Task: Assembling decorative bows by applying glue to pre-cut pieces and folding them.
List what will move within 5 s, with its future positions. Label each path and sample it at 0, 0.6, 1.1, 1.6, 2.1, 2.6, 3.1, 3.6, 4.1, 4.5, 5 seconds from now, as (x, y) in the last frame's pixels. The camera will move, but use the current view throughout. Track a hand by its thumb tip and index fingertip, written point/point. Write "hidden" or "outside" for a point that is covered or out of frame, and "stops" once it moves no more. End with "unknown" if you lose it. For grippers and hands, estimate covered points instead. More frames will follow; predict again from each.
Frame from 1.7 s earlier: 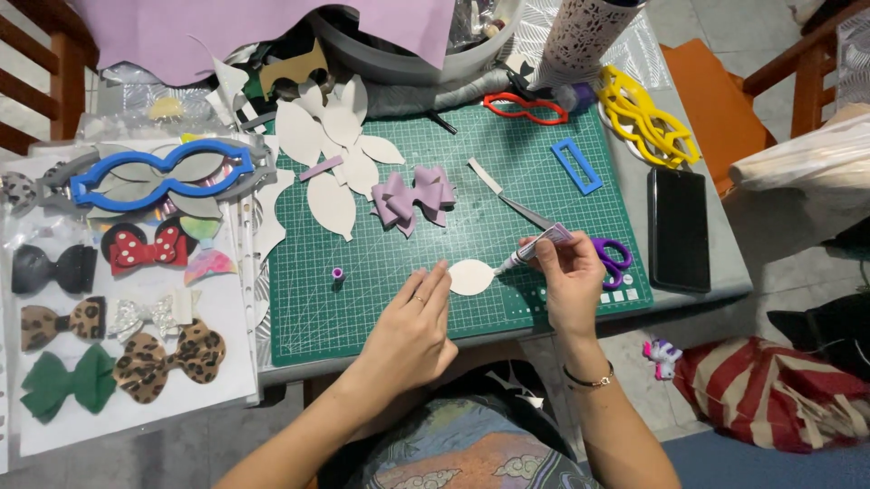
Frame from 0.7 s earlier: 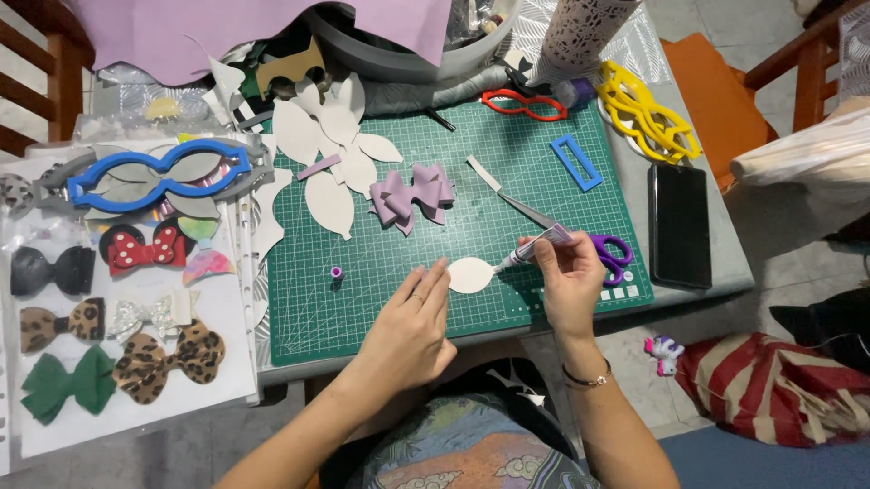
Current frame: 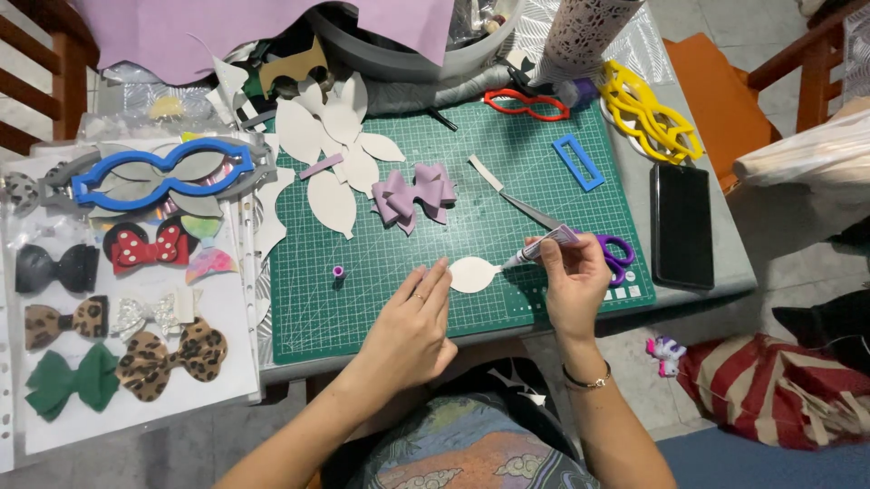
small lilac bow piece with white backing: (461, 274) (457, 276) (457, 277) (456, 277) (451, 276) (443, 280) stops
right hand: (546, 238)/(555, 245) (526, 237)/(530, 217) (477, 286)/(470, 244) (461, 242)/(451, 250) (474, 270)/(458, 272) (460, 270)/(456, 265) (455, 271)/(459, 259) (458, 271)/(461, 264) (457, 271)/(459, 258) (461, 289)/(458, 284) (466, 290)/(457, 284)

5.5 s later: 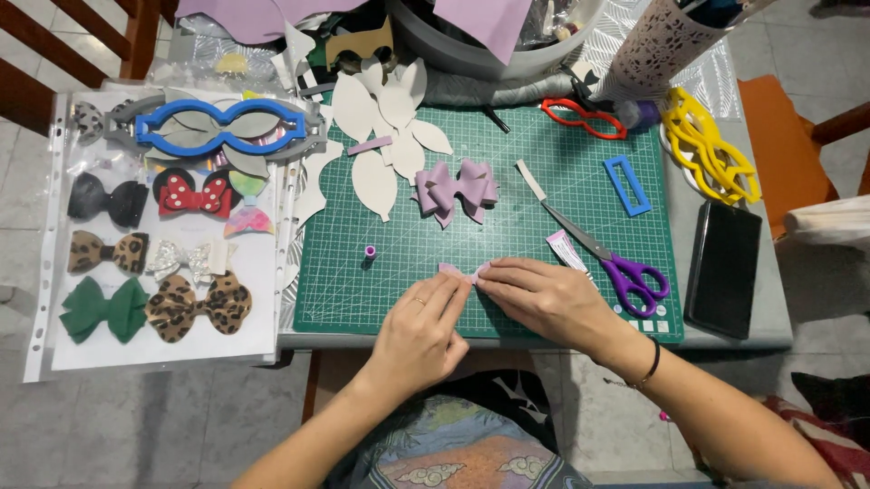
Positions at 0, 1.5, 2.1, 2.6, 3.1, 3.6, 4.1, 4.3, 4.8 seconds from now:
left hand: (456, 328)/(469, 283) (472, 350)/(470, 281) (450, 346)/(469, 280) stops
right hand: (492, 293)/(484, 288) (474, 358)/(473, 283) (482, 357)/(474, 282) stops

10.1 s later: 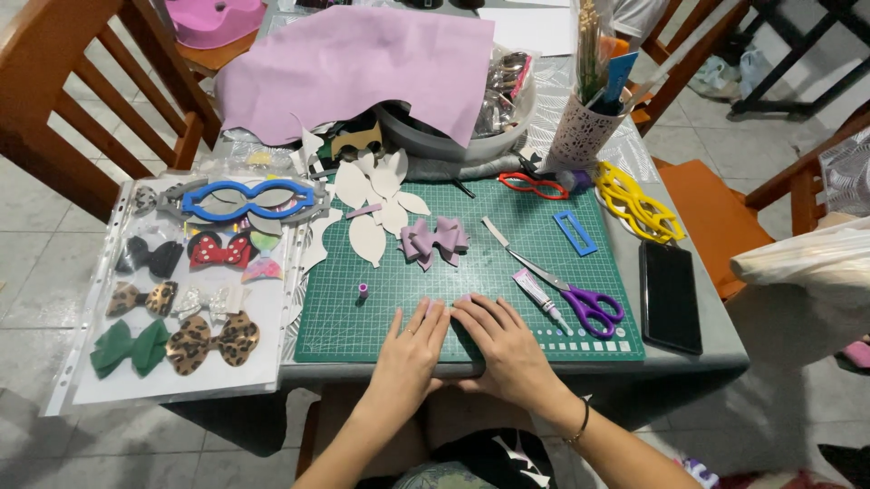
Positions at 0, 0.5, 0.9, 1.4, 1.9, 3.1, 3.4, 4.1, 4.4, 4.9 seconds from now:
left hand: (440, 384)/(447, 310) (437, 385)/(446, 311) (439, 383)/(446, 310) (437, 384)/(447, 310) (441, 381)/(445, 310) (440, 384)/(444, 311) (436, 382)/(445, 310) (440, 387)/(445, 314) (447, 388)/(439, 314) (450, 350)/(436, 297)
right hand: (447, 381)/(453, 310) (451, 382)/(453, 311) (448, 381)/(453, 311) (455, 384)/(454, 311) (454, 385)/(452, 310) (454, 385)/(450, 311) (459, 384)/(449, 310) (461, 381)/(452, 314) (460, 377)/(453, 313) (461, 362)/(454, 296)

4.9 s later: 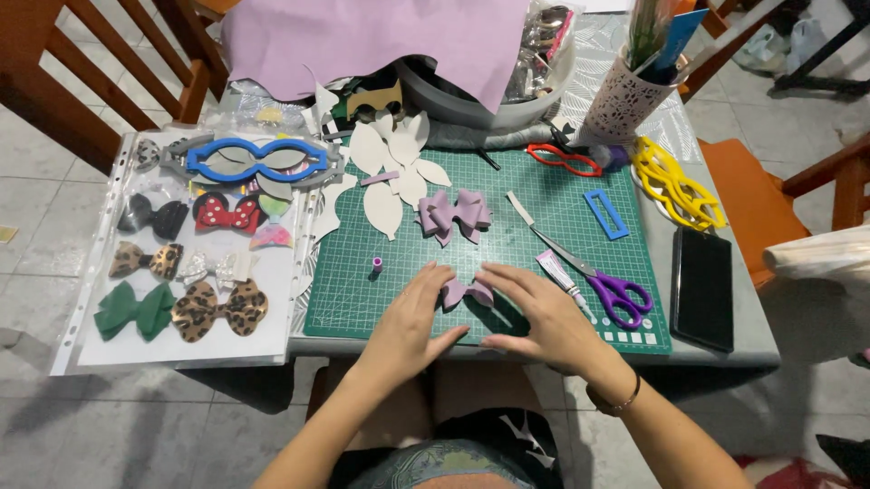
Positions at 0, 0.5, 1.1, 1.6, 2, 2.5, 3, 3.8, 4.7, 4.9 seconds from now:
small purple and white glue tube: (560, 277) hidden hidden (544, 262) (583, 203) (511, 222) (492, 235) (491, 237) (494, 235) (497, 235)
small lilac bow piece with white backing: (468, 291) (469, 291) (417, 302) (419, 301) (402, 308) stops
large layered lilac bow: (454, 215) (454, 215) (457, 264) (466, 265) stops
left hand: (467, 330)/(456, 274) (471, 307)/(469, 268) (415, 313)/(418, 291) (441, 336)/(418, 289) (515, 336)/(466, 261) (537, 338)/(483, 263) (535, 334)/(483, 264) (537, 332)/(483, 265) (535, 334)/(482, 271) (536, 333)/(482, 272)
right hand: (479, 343)/(476, 274) (473, 250)/(474, 192) (471, 283)/(456, 248) (548, 265)/(565, 284) (595, 197)/(593, 193) (510, 211)/(506, 211) (493, 229)/(497, 230) (488, 230)/(494, 234) (493, 230)/(498, 232) (496, 232)/(502, 234)

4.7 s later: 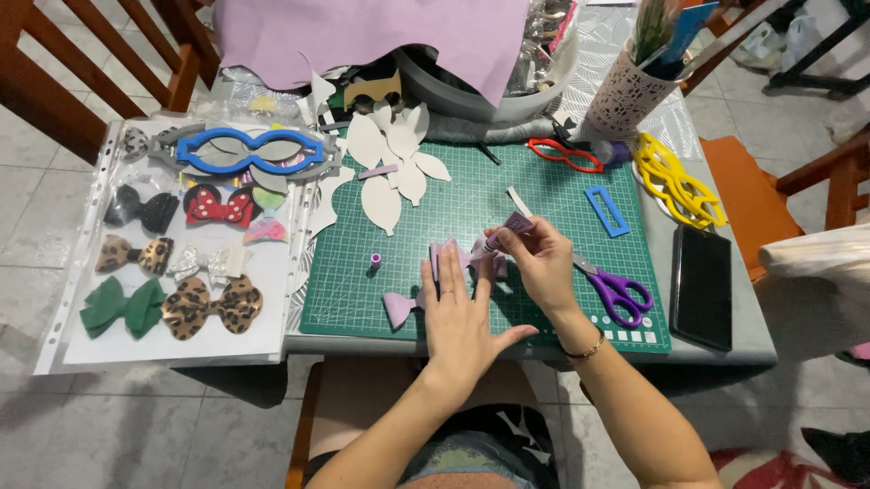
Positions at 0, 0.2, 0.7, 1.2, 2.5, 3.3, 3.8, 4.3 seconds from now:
small purple and white glue tube: (502, 235) (505, 235) (548, 253) (579, 268) stops
small lilac bow piece with white backing: (404, 307) (404, 307) (409, 307) (415, 307) (471, 250) stops
left hand: (538, 334)/(484, 270) (539, 333)/(484, 271) (454, 308)/(444, 301) (410, 328)/(403, 298) (473, 247)/(459, 259) (460, 251)/(445, 269) (462, 251)/(445, 270) (460, 251)/(440, 247)
right hand: (497, 228)/(502, 231) (500, 230)/(506, 232) (541, 245)/(541, 231) (484, 291)/(482, 273) (487, 247)/(489, 227) (481, 258)/(484, 242) stops

